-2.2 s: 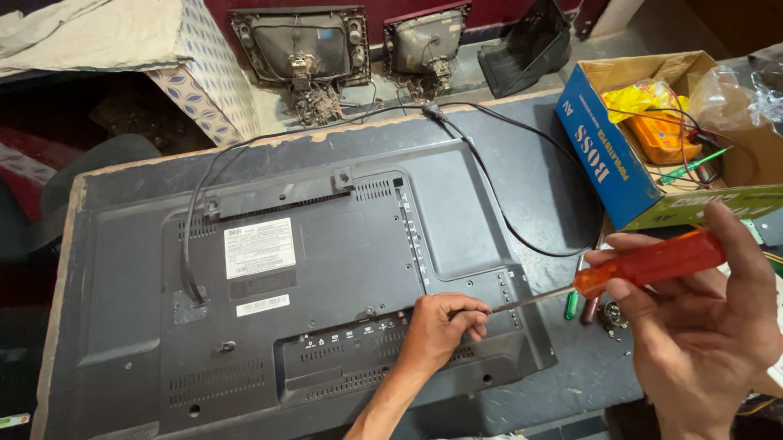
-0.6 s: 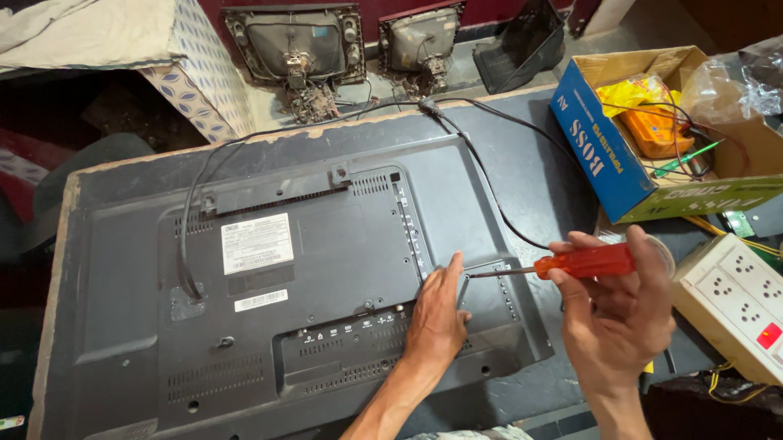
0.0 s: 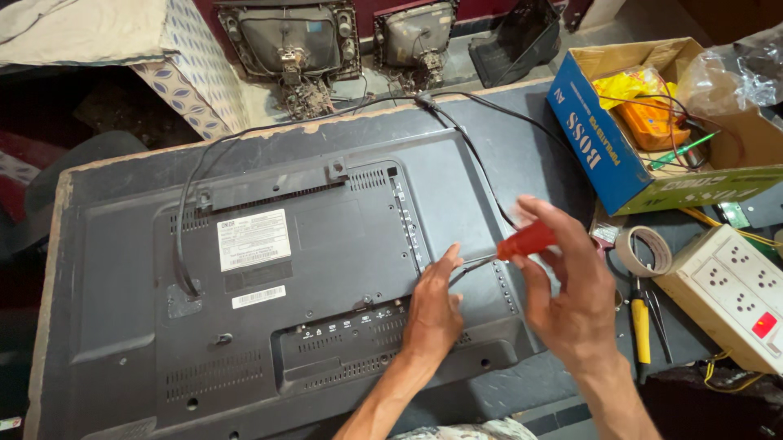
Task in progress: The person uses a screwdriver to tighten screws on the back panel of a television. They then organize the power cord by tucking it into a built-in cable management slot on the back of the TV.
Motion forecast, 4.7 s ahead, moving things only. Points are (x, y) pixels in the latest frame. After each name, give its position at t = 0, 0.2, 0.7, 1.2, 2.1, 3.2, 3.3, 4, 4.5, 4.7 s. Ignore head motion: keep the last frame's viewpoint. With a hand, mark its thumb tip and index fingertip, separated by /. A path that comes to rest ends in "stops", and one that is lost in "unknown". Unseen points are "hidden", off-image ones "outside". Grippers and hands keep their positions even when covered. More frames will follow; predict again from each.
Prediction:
red-handled screwdriver: (520, 243) (494, 239) (506, 236) (498, 238) (499, 249) (502, 253) (501, 253) (504, 235) (492, 251) (489, 248)
left hand: (452, 300)/(455, 243) (455, 278)/(463, 244) (477, 263)/(480, 249) (478, 266)/(483, 250) (468, 264)/(483, 260) (477, 263)/(490, 259) (475, 263)/(487, 260) (474, 259)/(483, 252) (475, 266)/(482, 261) (468, 264)/(480, 261)
right hand: (518, 257)/(540, 208) (489, 252)/(505, 196) (487, 244)/(502, 200) (503, 245)/(499, 192) (480, 259)/(500, 201) (496, 259)/(498, 198) (498, 265)/(502, 199) (482, 246)/(496, 182) (469, 259)/(482, 208) (476, 258)/(490, 207)

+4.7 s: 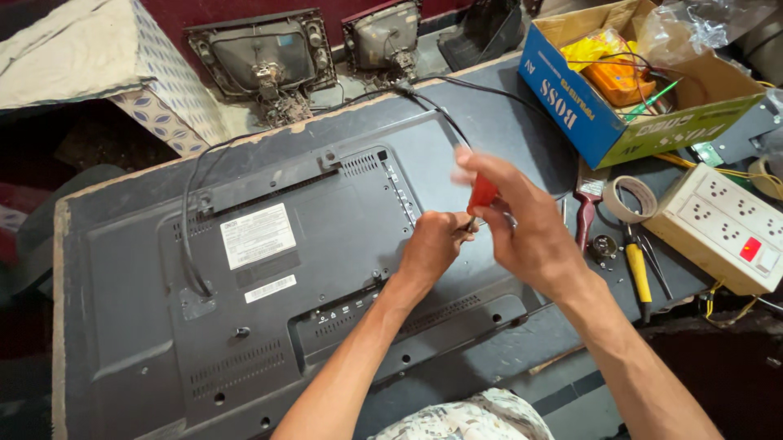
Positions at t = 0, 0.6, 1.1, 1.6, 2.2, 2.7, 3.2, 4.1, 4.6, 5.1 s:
red-handled screwdriver: (481, 196) (494, 197) (496, 198) (491, 200) (502, 194) (506, 201) (500, 198) (718, 225) outside outside
left hand: (465, 229)/(476, 225) (463, 233)/(474, 227) (433, 215)/(444, 177) (405, 267)/(386, 238) (464, 222)/(462, 171) (459, 268)/(465, 212) (456, 278)/(456, 209) (490, 255)/(487, 239) (561, 277)/(582, 237) (613, 253)/(622, 253)
right hand: (470, 209)/(476, 155) (481, 210)/(494, 154) (480, 214)/(493, 152) (472, 216)/(490, 156) (489, 213)/(502, 155) (490, 211)/(504, 158) (490, 213)/(499, 159) (502, 242)/(496, 202) outside outside

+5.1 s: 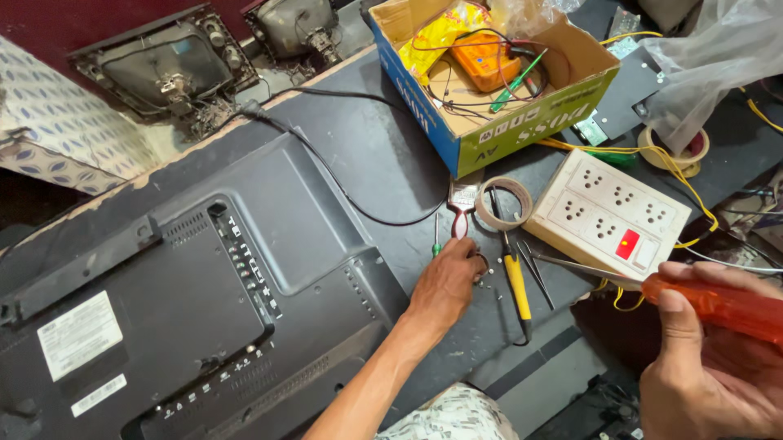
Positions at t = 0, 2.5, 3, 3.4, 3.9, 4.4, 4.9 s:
red-handled screwdriver: (685, 297) (509, 308) (450, 320) (512, 320) (521, 343) (486, 353) (454, 349)
left hand: (473, 276)/(483, 273) (329, 327)/(333, 323) (222, 368)/(229, 354) (252, 387)/(263, 378) (260, 398)/(270, 389) (256, 401)/(268, 396) (264, 391)/(274, 381)
right hand: (669, 290)/(704, 275) (521, 291)/(525, 272) (479, 321)/(474, 297) (534, 297)/(525, 281) (531, 311)/(526, 294) (513, 314)/(511, 297) (490, 309)/(490, 291)

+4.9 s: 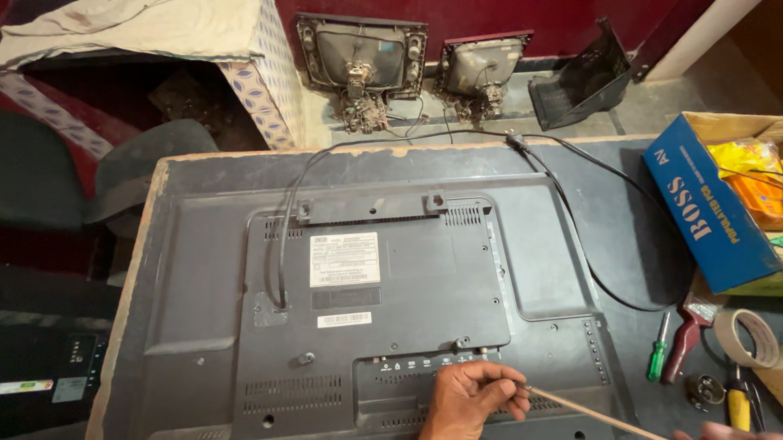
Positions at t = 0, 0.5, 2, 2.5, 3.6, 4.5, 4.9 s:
red-handled screwdriver: (648, 434) (690, 434) (554, 267) (549, 256) (563, 261) (553, 263) (552, 265)
left hand: (510, 383)/(519, 378) (514, 378)/(512, 348) (488, 339)/(490, 315) (491, 343)/(491, 294) (491, 343)/(480, 281) (488, 342)/(477, 276) (494, 340)/(481, 273)
right hand: (722, 415)/(722, 398) (708, 397)/(715, 377) (546, 280)/(587, 225) (540, 271)/(573, 209) (545, 275)/(586, 214) (534, 276)/(570, 214) (541, 271)/(558, 224)

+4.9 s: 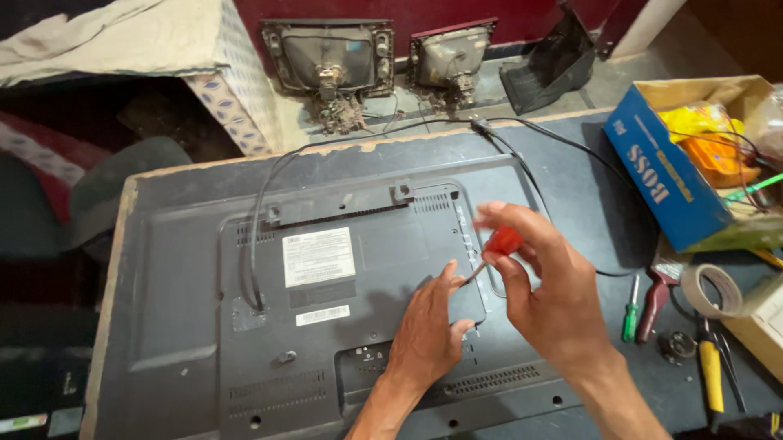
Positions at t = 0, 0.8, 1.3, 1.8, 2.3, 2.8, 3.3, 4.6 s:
red-handled screwdriver: (499, 246) (554, 269) outside outside (714, 366) (707, 356) (725, 363) (775, 364)
left hand: (466, 326)/(447, 262) (476, 298)/(472, 293) (656, 338)/(654, 292) (678, 352)/(699, 337) (676, 329)/(687, 324) (669, 328)/(687, 313) (674, 333)/(692, 313) (735, 338)/(746, 328)
right hand: (492, 253)/(499, 205) (531, 297)/(582, 214) outside outside (696, 360)/(691, 351) (685, 348)/(688, 343) (693, 350)/(693, 352) (728, 347)/(718, 347)

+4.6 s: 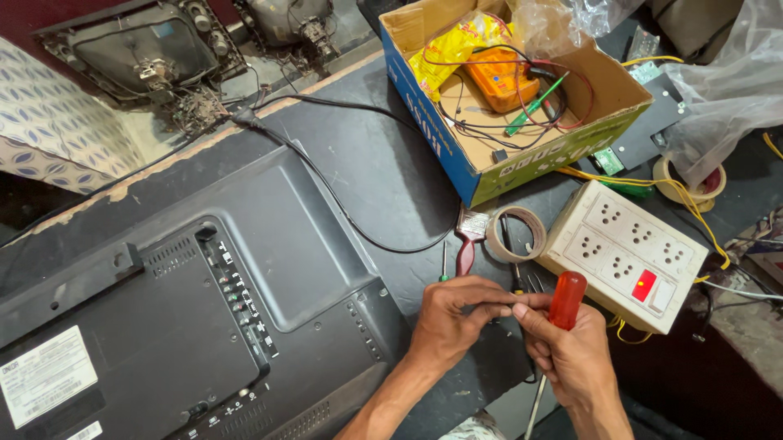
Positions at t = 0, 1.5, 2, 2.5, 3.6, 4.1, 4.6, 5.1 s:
red-handled screwdriver: (563, 312) hidden hidden hidden (184, 299) (96, 286) (80, 285) (2, 299)
left hand: (505, 308)/(512, 296) (488, 301)/(483, 301) (468, 302)/(468, 299) (370, 296)/(375, 288) (204, 322)/(215, 309) (197, 322)/(153, 285) (192, 339)/(151, 286) (192, 332)/(144, 286)

